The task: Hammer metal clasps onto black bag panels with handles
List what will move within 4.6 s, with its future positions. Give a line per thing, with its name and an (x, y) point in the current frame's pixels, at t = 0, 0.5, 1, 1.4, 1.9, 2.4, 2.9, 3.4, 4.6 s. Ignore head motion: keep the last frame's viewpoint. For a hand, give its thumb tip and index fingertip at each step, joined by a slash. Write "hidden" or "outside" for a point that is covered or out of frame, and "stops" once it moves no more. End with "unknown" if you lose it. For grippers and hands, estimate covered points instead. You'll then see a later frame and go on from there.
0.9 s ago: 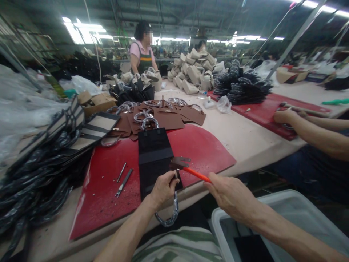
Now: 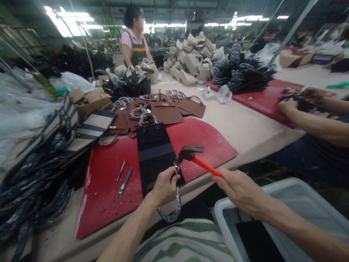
claw hammer with orange and black handle: (212, 170) (204, 157) stops
flat metal punch with pronged end: (176, 169) (175, 168) (140, 159) (107, 171) (111, 180) stops
flat steel chisel: (125, 181) (125, 181) (125, 181) (125, 181) (125, 181) (125, 181) (125, 181) (125, 181) (141, 173)
left hand: (176, 176)/(180, 174) (177, 175)/(180, 172) (147, 161)/(150, 161) (106, 181)/(104, 184) (152, 188)/(155, 187) (144, 196)/(153, 193) (149, 197)/(155, 186) (149, 194)/(154, 182) (148, 176)/(145, 169)
right hand: (212, 176)/(218, 184) (183, 178)/(181, 167) (185, 185)/(177, 170) (177, 179)/(174, 176) (175, 180)/(173, 181) (176, 183)/(175, 185) (172, 184)/(168, 173) (169, 182)/(167, 169) (170, 184)/(167, 171)

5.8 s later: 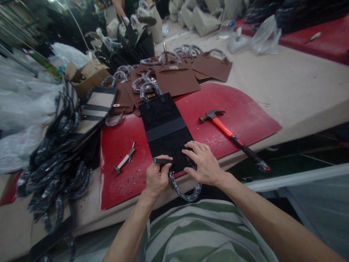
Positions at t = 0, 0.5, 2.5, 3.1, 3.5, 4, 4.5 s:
claw hammer with orange and black handle: (230, 135) (230, 135) (254, 145) (216, 146) (228, 141) (227, 145) (227, 145)
flat steel chisel: (161, 161) (162, 161) (172, 156) (171, 158) (171, 159) (159, 158) (165, 160)
right hand: (186, 168)/(182, 152) (186, 168)/(182, 151) (223, 166)/(229, 175) (219, 157)/(228, 167) (203, 151)/(204, 139) (186, 166)/(184, 145) (186, 166)/(184, 146)

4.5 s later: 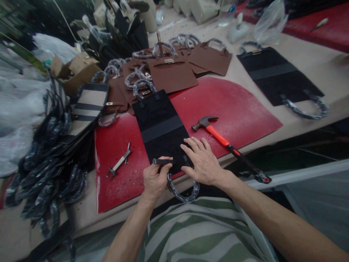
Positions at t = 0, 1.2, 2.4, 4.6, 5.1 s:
claw hammer with orange and black handle: (226, 144) (226, 144) (207, 161) (225, 138) (225, 138)
black bag panel with wrapped handles: (161, 130) (162, 131) (160, 133) (165, 138) (159, 139)
flat steel chisel: (161, 162) (164, 157) (173, 159) (140, 156) (140, 159)
left hand: (169, 162)/(170, 159) (171, 161)/(174, 159) (175, 162)/(178, 160) (141, 161)/(140, 162) (140, 166)/(137, 168)
right hand: (183, 167)/(181, 146) (183, 167)/(182, 146) (219, 169)/(226, 176) (196, 178)/(203, 169) (196, 181)/(196, 183)

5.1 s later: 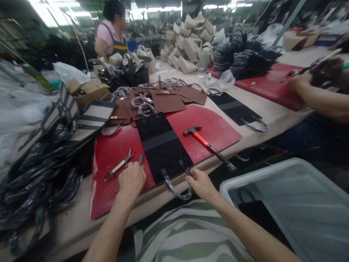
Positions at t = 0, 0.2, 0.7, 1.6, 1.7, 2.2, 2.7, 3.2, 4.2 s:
flat metal punch with pronged end: (118, 167) (118, 167) (120, 163) (118, 153) (118, 151) (116, 154) (114, 158) stops
thin round metal punch: (128, 156) (128, 156) (128, 156) (128, 156) (128, 156) (117, 152) (140, 150) (164, 156) (171, 158)
left hand: (141, 166)/(137, 169) (142, 165)/(139, 167) (113, 164)/(113, 166) (117, 158)/(116, 158) (118, 157)/(117, 158) (121, 153)/(116, 156) (144, 149)/(141, 151) (168, 154)/(165, 155) (172, 161)/(175, 161)
right hand: (188, 177)/(189, 179) (188, 176)/(186, 176) (186, 168)/(189, 174) (185, 169)/(189, 175) (185, 169)/(188, 175) (185, 169)/(188, 175) (186, 172)/(189, 176) (186, 171)/(188, 177) (208, 152)/(209, 149)

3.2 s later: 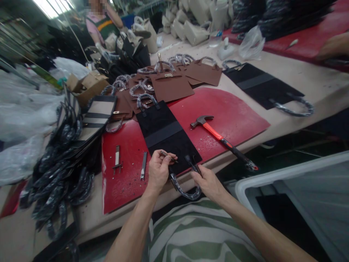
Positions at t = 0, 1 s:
thin round metal punch: (166, 156) (175, 157)
left hand: (171, 154)/(167, 155) (176, 161)/(180, 161)
right hand: (193, 172)/(196, 177) (221, 149)/(222, 144)

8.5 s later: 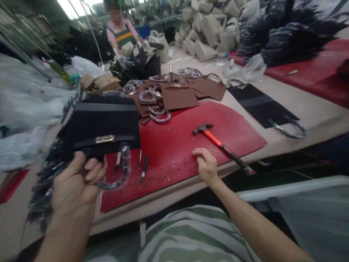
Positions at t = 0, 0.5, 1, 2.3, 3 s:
black bag panel with wrapped handles: (101, 116) (161, 147) (166, 145) (160, 137) (175, 141)
left hand: (82, 157)/(78, 163) (171, 180)/(173, 188) (175, 185)/(181, 195) (170, 179)/(176, 186) (181, 174)/(188, 180)
right hand: (197, 155)/(192, 154) (205, 168)/(203, 167) (197, 175)/(204, 172) (171, 130)/(165, 125) (187, 168)/(185, 154)

